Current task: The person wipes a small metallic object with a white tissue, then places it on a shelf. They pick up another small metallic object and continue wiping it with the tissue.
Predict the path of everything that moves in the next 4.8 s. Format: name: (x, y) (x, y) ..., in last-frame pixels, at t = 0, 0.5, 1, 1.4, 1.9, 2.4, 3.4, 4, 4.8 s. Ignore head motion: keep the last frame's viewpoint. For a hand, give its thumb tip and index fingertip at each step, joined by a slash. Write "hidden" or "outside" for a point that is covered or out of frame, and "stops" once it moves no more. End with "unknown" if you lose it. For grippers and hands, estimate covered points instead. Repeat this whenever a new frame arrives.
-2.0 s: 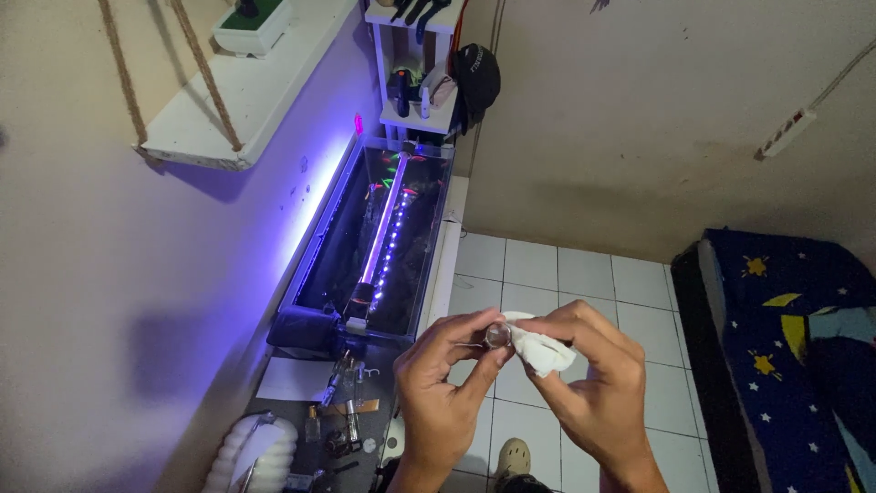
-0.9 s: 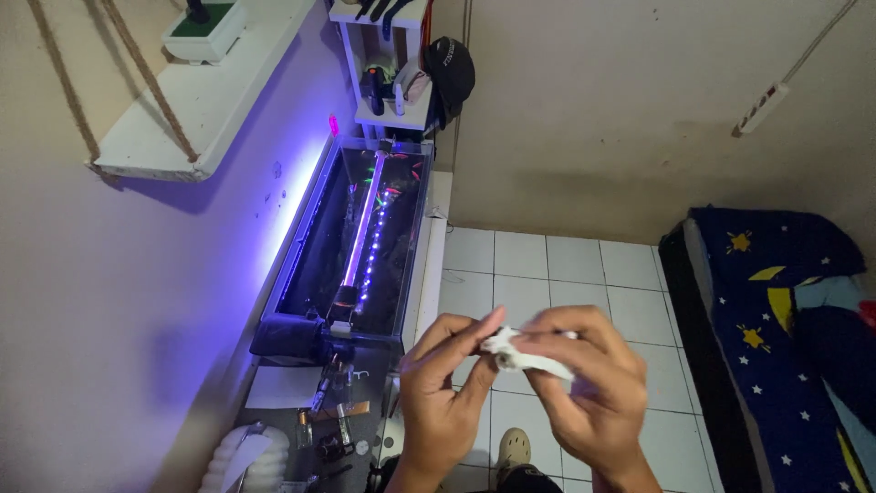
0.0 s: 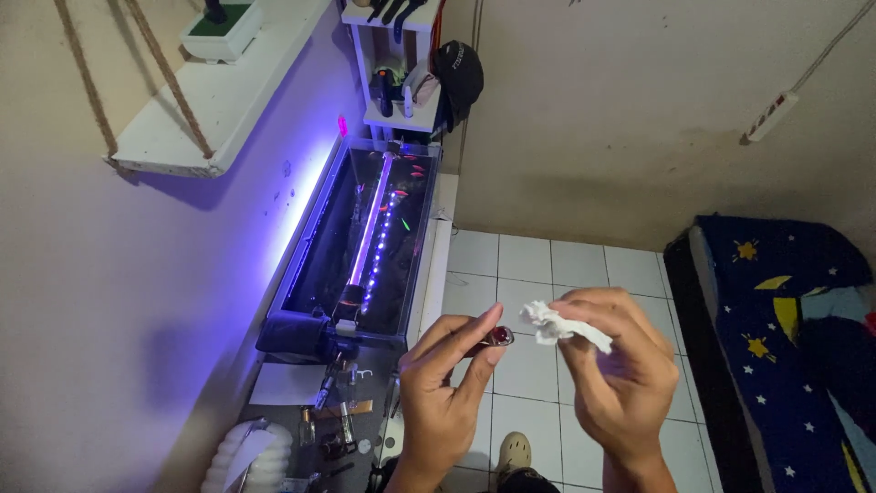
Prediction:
white tissue: (561, 326) (516, 364) (545, 337) (504, 319) (403, 237) (373, 164) hidden hidden hidden
metal ring with dark red stone: (500, 337) (487, 364) (491, 344) (453, 313) (356, 223) (336, 160) (213, 30) stops
left hand: (500, 346)/(498, 306) (494, 345)/(480, 303) (489, 340)/(475, 306) (456, 311)/(460, 295) (343, 220)/(336, 192) (324, 150)/(331, 135) (241, 48)/(155, 3) (244, 50)/(180, 18) (247, 58)/(201, 37)
right hand: (562, 327)/(552, 310) (510, 364)/(498, 343) (529, 337)/(529, 316) (516, 316)/(488, 303) (368, 233)/(358, 216) (343, 158)/(339, 149) (218, 29)/(218, 32) (217, 15)/(217, 20) (258, 44)/(227, 37)

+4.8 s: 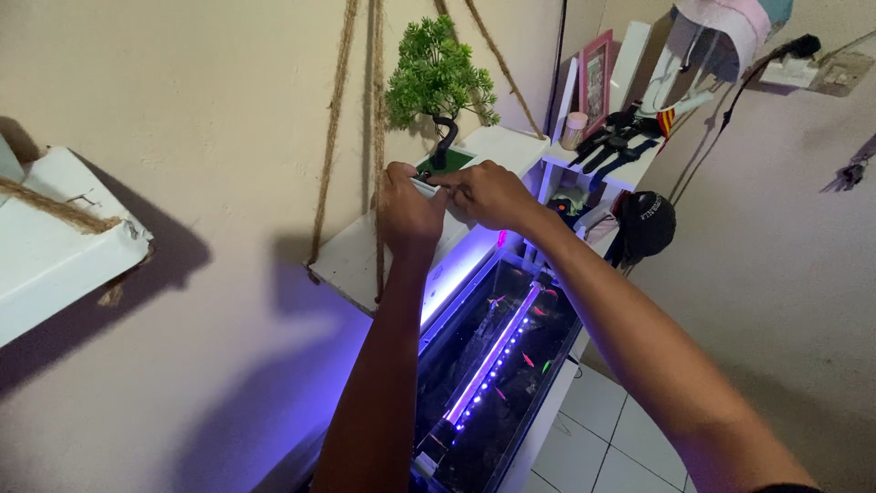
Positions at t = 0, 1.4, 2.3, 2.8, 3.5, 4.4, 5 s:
white tissue: hidden (509, 207) outside outside hidden hidden outside
left hand: (443, 198)/(413, 177) (450, 190)/(422, 153) (314, 485)/(301, 465) outside outside outside outside
right hand: (457, 198)/(434, 184) (495, 209)/(478, 186) outside/(362, 487) outside outside outside outside

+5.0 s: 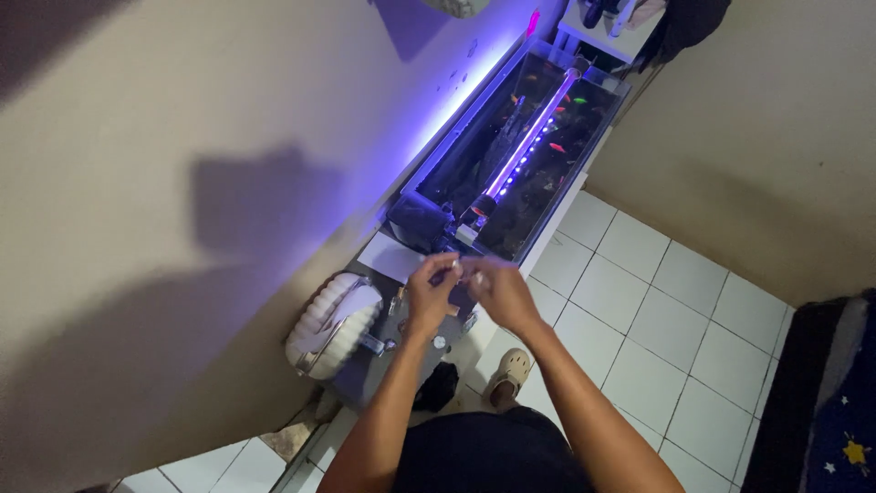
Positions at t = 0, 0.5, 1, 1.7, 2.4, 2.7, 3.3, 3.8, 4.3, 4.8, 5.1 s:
white tissue: (478, 279) (610, 207) (764, 221) (778, 294) (760, 261) (789, 258) (792, 276) (823, 308) (807, 338) (789, 356) (787, 347)
silver ring with pale stone: (453, 273) (561, 179) (647, 213) (699, 249) (683, 245) (676, 255) (681, 253) (682, 263) (700, 286) (682, 283) (678, 279)
left hand: (459, 271)/(457, 256) (559, 190)/(563, 152) (651, 239)/(637, 191) (698, 279)/(696, 233) (696, 274)/(669, 232) (689, 285)/(661, 243) (695, 281)/(665, 238) (701, 292)/(668, 249) (704, 306)/(680, 274) (677, 287)/(661, 273) (669, 280)/(656, 271)
right hand: (470, 280)/(458, 269) (574, 184)/(573, 163) (771, 215)/(782, 157) (753, 284)/(774, 252) (727, 275)/(781, 221) (793, 270)/(785, 236) (830, 330)/(750, 333) (762, 308)/(800, 289) (777, 328)/(812, 323) (813, 369)/(810, 356) (807, 350)/(800, 342)

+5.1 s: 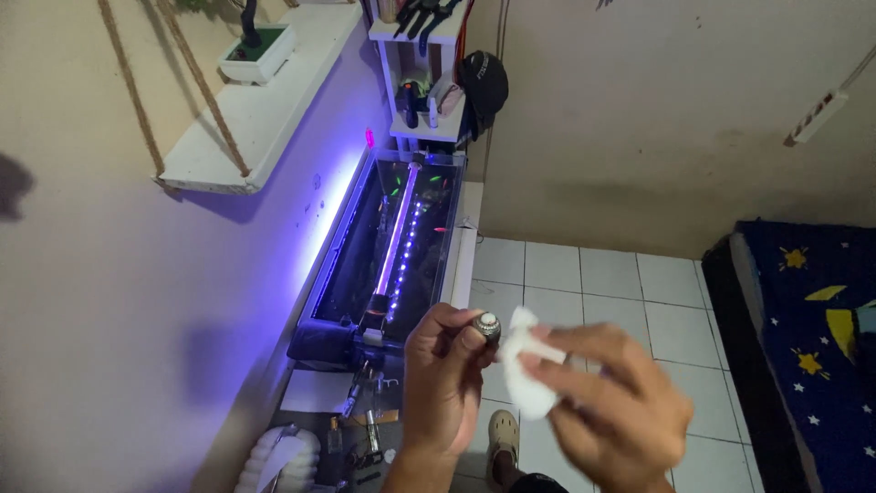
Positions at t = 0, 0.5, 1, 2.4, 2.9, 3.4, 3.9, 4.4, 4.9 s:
white tissue: (527, 366) (513, 339) (522, 307) (502, 312) (484, 335) (527, 336) (504, 359) (509, 333) (514, 335)
silver ring with pale stone: (487, 326) (489, 317) (489, 319) (478, 321) (470, 313) (465, 321) (473, 332) stops
left hand: (478, 332)/(473, 325) (475, 323)/(480, 315) (475, 319)/(481, 314) (464, 323)/(466, 326) (456, 318)/(456, 322) (443, 331)/(450, 319) (475, 356)/(470, 320) (468, 352)/(463, 320) (481, 353)/(460, 319)
right hand: (543, 361)/(529, 359) (519, 342)/(513, 332) (517, 303)/(518, 299) (503, 311)/(500, 302) (494, 332)/(483, 322) (519, 335)/(519, 323) (504, 357)/(500, 355) (501, 334)/(502, 326) (504, 334)/(506, 330)

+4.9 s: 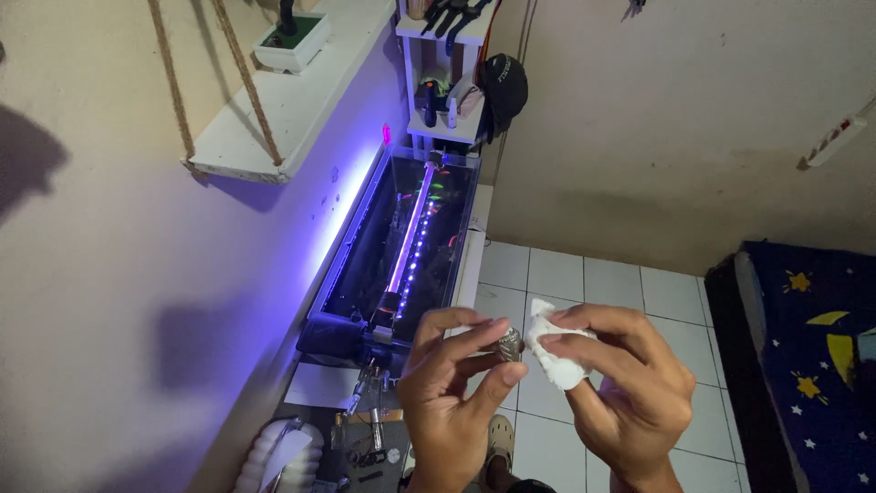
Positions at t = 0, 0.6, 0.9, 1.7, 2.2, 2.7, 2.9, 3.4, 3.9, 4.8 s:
white tissue: (557, 346) (553, 364) (564, 353) (571, 376) (580, 347) (600, 386) (565, 391) (555, 394) (557, 359) (607, 314)
silver ring with pale stone: (509, 344) (524, 335) (527, 342) (533, 352) (539, 358) (527, 364) (527, 366) (503, 371) (506, 374) (563, 333)
left hand: (520, 362)/(501, 326) (528, 356)/(519, 316) (533, 357)/(522, 319) (530, 364)/(530, 331) (549, 377)/(537, 333) (539, 382)/(525, 337) (530, 380)/(526, 350) (511, 374)/(495, 354) (519, 391)/(504, 348) (567, 351)/(563, 312)
right hand: (547, 345)/(550, 341) (556, 359)/(540, 360) (568, 357)/(550, 350) (577, 378)/(562, 378) (590, 352)/(566, 349) (589, 385)/(603, 377) (559, 396)/(562, 386) (564, 402)/(554, 391) (552, 356)/(550, 355) (613, 313)/(597, 312)

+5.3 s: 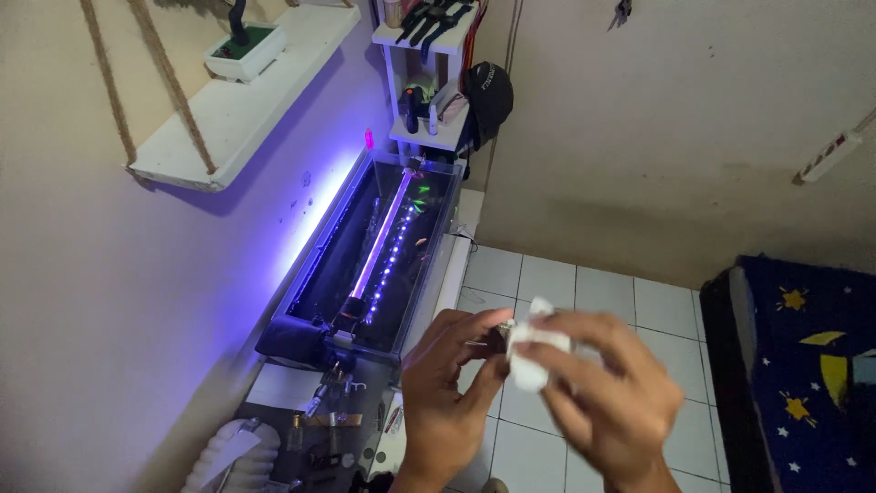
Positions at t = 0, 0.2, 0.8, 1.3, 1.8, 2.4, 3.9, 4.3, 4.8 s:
white tissue: (535, 346) (568, 351) (601, 349) (533, 299) (513, 323) (497, 312) (484, 316) (489, 317) (485, 325)
silver ring with pale stone: (504, 333) (527, 329) (555, 329) (482, 324) (445, 317) (456, 312) (459, 326) (459, 328) (454, 314)
left hand: (509, 351)/(507, 313) (533, 347)/(527, 310) (561, 347)/(553, 308) (492, 342)/(482, 306) (458, 332)/(448, 297) (448, 318)/(452, 299) (466, 342)/(455, 317) (465, 341)/(457, 318) (458, 330)/(449, 310)
right hand: (537, 357)/(522, 345) (569, 360)/(550, 352) (594, 366)/(585, 351) (534, 296)/(519, 294) (514, 328)/(512, 309) (502, 314)/(493, 302) (489, 318)/(481, 321) (495, 328)/(484, 330) (504, 332)/(477, 338)

